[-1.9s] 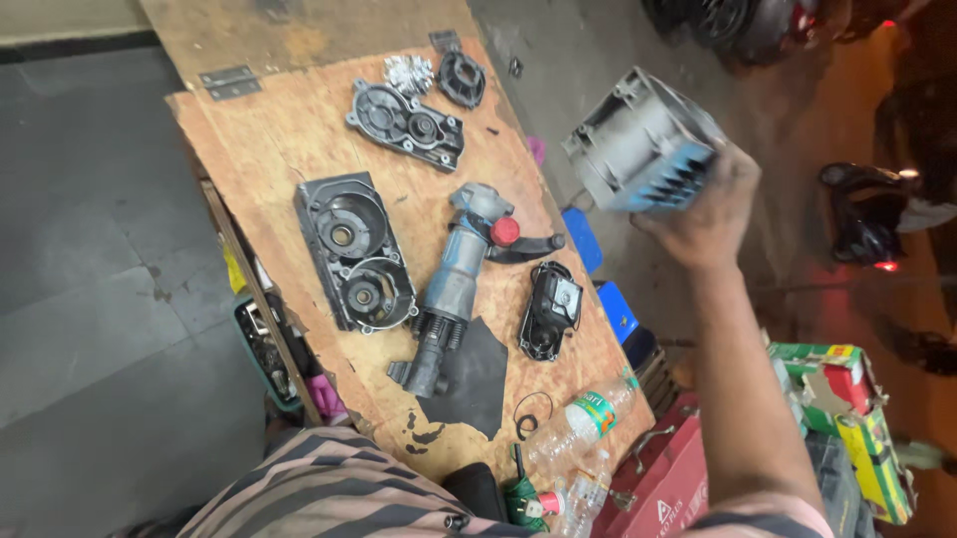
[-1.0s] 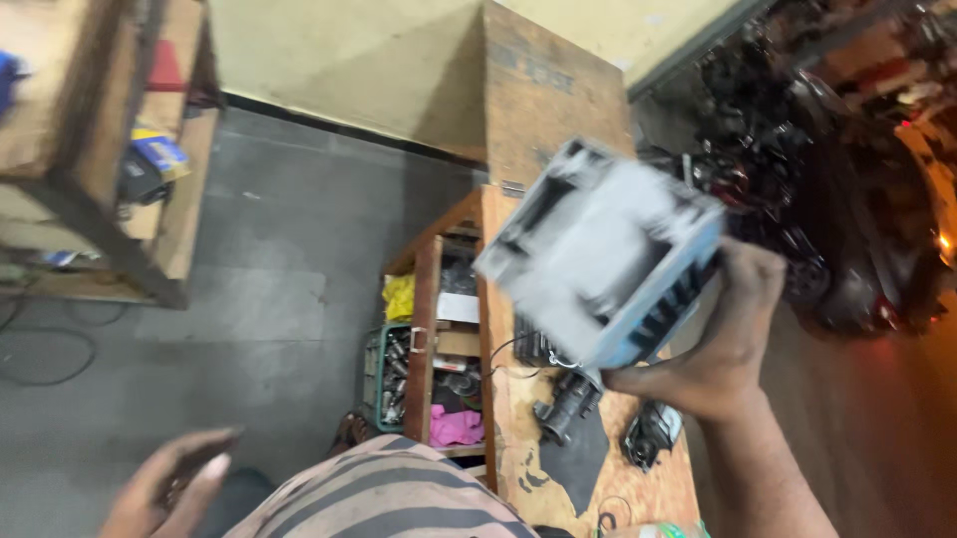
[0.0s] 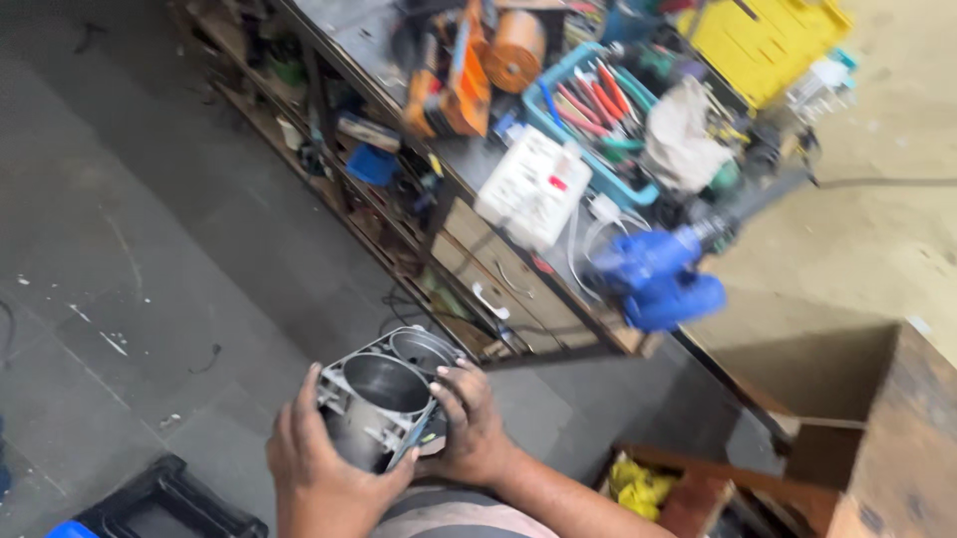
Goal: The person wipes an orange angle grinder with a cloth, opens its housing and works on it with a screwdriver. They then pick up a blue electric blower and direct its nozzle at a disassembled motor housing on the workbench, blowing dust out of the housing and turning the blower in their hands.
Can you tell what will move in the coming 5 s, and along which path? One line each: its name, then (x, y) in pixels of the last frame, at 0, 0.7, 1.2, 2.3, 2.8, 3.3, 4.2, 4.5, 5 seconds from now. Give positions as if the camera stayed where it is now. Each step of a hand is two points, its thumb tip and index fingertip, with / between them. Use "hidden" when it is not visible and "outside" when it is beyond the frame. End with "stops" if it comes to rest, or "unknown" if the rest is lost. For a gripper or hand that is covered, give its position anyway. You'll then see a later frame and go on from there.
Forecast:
blue and silver metal motor housing: (389, 400) (165, 189) outside outside outside outside outside outside outside
left hand: (408, 448)/(310, 364) (8, 224)/(57, 195) outside outside outside outside outside outside outside
right hand: (397, 464)/(431, 387) (242, 191)/(244, 103) (202, 23)/outside outside outside outside outside outside outside

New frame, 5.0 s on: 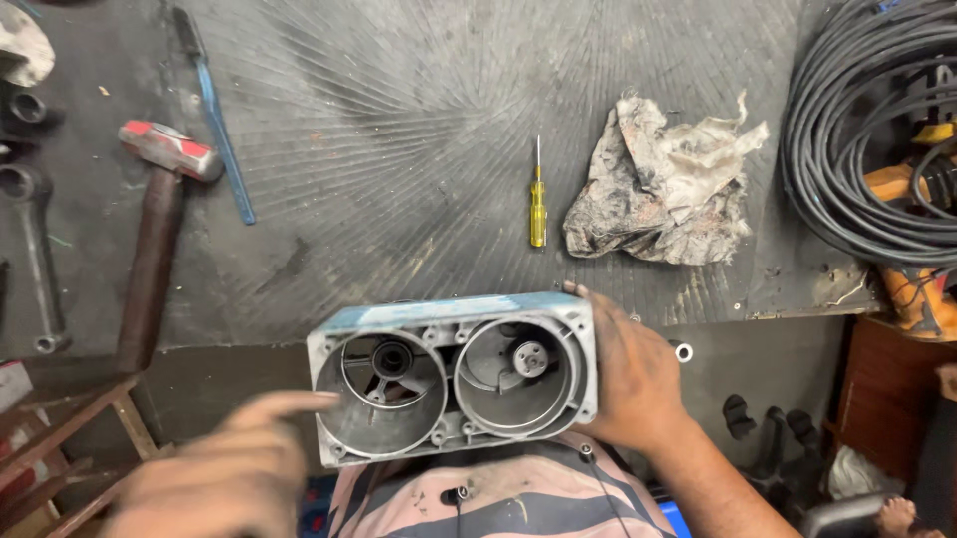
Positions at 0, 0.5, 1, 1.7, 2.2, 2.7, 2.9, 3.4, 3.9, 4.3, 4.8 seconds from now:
blue and silver metal motor housing: (452, 378) (444, 388) (439, 389) (445, 383) (474, 311) (482, 312) (484, 318) (490, 344) (491, 347) (492, 281) (502, 284)
left hand: (353, 511)/(332, 464) (471, 524)/(423, 519) (465, 517)/(392, 500) (351, 513)/(332, 462) (401, 385)/(331, 271) (392, 361)/(332, 313) (411, 367)/(387, 344) (480, 363)/(470, 319) (479, 357)/(481, 320) (549, 362)/(560, 350) (541, 355)/(567, 343)
right hand: (546, 386)/(586, 291) (546, 406)/(560, 319) (543, 400)/(560, 317) (533, 399)/(575, 299) (539, 382)/(593, 268) (579, 367)/(648, 246) (583, 372)/(648, 302) (549, 409)/(629, 360) (551, 388)/(603, 294) (548, 351)/(604, 239) (548, 354)/(591, 259)

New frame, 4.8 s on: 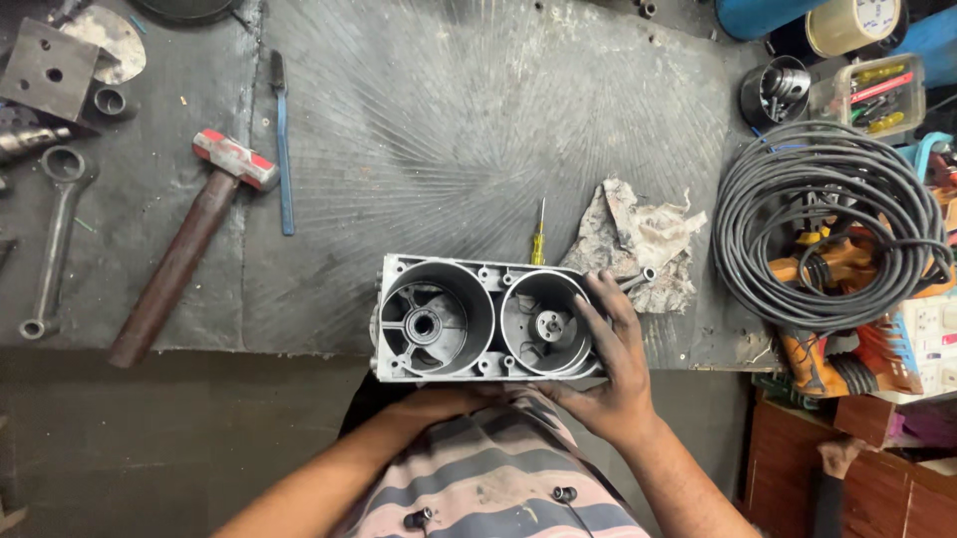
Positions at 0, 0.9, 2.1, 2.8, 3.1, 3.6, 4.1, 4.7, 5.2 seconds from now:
blue and silver metal motor housing: (490, 320) (477, 357) (471, 349) (466, 341) (485, 354) (493, 365) (531, 365) stops
dirty white cloth rag: (636, 245) (636, 245) (636, 245) (636, 245) (636, 245) (612, 240) (682, 388) (687, 284) (687, 284)
left hand: (517, 389)/(537, 383) (478, 368)/(495, 352) (379, 321)/(394, 233) (372, 300)/(416, 214) (408, 316)/(416, 238) (530, 399)/(567, 286) (678, 440)/(685, 352) (680, 458)/(690, 434) (618, 460)/(609, 447)
right hand: (532, 381)/(577, 297) (527, 400)/(568, 328) (511, 400)/(545, 339) (505, 395)/(532, 333) (565, 390)/(585, 341) (604, 305)/(624, 266) (773, 429)/(764, 395) outside unknown

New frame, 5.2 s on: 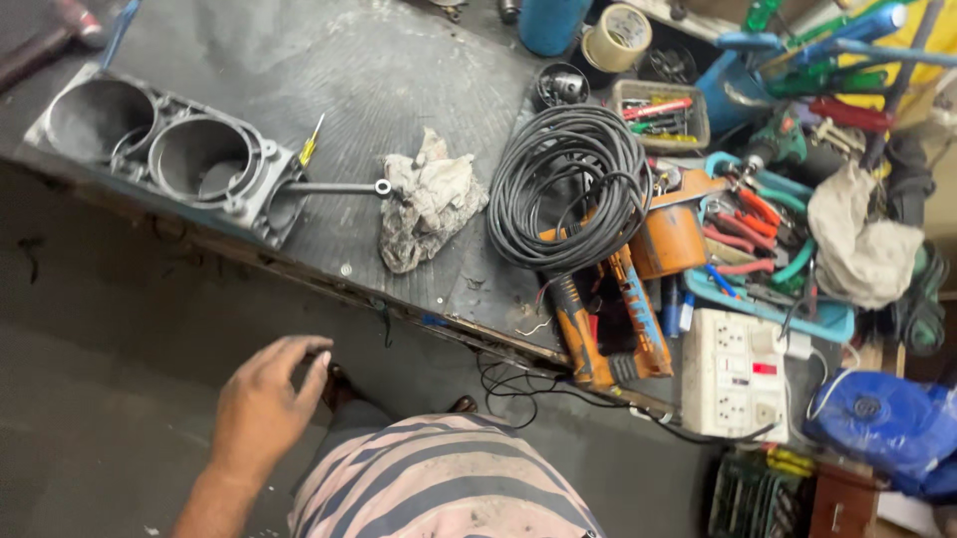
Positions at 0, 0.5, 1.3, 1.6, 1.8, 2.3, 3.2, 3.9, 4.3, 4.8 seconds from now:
blue and silver metal motor housing: (167, 152) (167, 152) (147, 133) (148, 136) (149, 139) (146, 141) (159, 139) (159, 143) (151, 138) (167, 136)
blue electric blower with black nozzle: (892, 459) (882, 492) (424, 498) (438, 471) (455, 446) (479, 419) (467, 420) (468, 426) (477, 443) (484, 451)
left hand: (322, 364)/(320, 350) (283, 263)/(245, 211) (235, 277)/(240, 194) (239, 261)/(249, 185) (271, 238)/(236, 161) (278, 236)/(246, 175) (264, 236)/(246, 179) (252, 238)/(236, 180) (233, 234)/(232, 179) (230, 266)/(208, 197)

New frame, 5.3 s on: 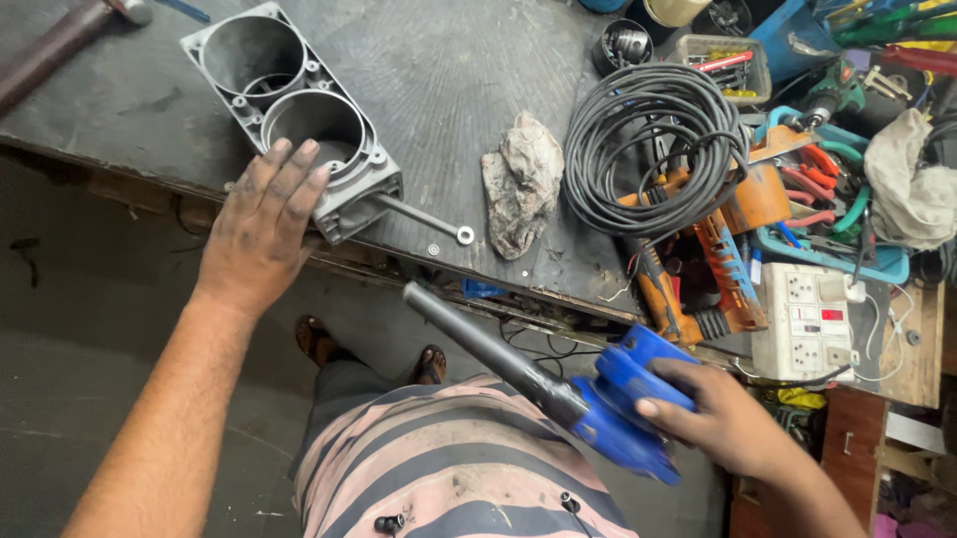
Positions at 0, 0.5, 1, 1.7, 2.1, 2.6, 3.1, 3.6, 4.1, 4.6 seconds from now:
blue and silver metal motor housing: (292, 117) (276, 123) (287, 116) (292, 112) (288, 110) (241, 100) (262, 107) (284, 108) (350, 120) (338, 95)
blue electric blower with black nozzle: (613, 415) (608, 394) (582, 392) (679, 307) (684, 175) (640, 166) (554, 191) (587, 262) (578, 472) (492, 383)
left hand: (304, 229)/(321, 170) (357, 249)/(339, 165) (354, 250)/(345, 167) (343, 238)/(340, 195) (331, 237)/(329, 189) (231, 188)/(231, 149) (174, 109)/(178, 37) (237, 170)/(232, 97) (350, 71)/(348, 56) (312, 58)/(307, 15)
right hand: (635, 410)/(638, 386) (634, 384)/(630, 377) (620, 366)/(610, 365) (712, 212)/(726, 231) (603, 30)/(679, 40) (589, 39)/(688, 38) (510, 29)/(617, 52) (554, 122)/(634, 133) (647, 441)/(656, 434) (537, 357)/(521, 376)

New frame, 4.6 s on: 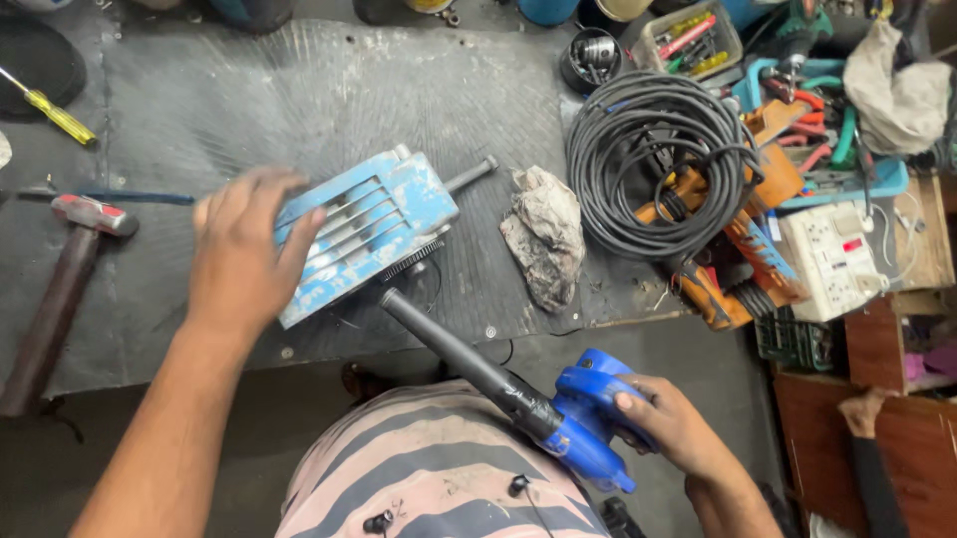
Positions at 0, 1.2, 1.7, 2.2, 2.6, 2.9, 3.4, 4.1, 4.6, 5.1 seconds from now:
blue electric blower with black nozzle: (586, 430) (592, 421) (490, 512) (533, 481) (542, 473) (557, 484) (538, 481) (556, 482) (563, 468) (568, 442)
left hand: (325, 221)/(303, 181) (437, 373)/(409, 337) (497, 508)/(400, 418) (530, 465)/(431, 408) (526, 462)/(427, 421) (542, 475)/(440, 438) (520, 470)/(422, 435) (548, 475)/(440, 432) (561, 462)/(458, 411) (530, 433)/(488, 380)
right hand: (621, 399)/(604, 409) (621, 383)/(606, 392) (555, 457)/(530, 476) (587, 435)/(556, 447) (580, 424)/(562, 438) (590, 435)/(571, 443) (562, 431)/(547, 440) (588, 434)/(569, 442) (596, 414)/(579, 430) (604, 352)/(591, 394)

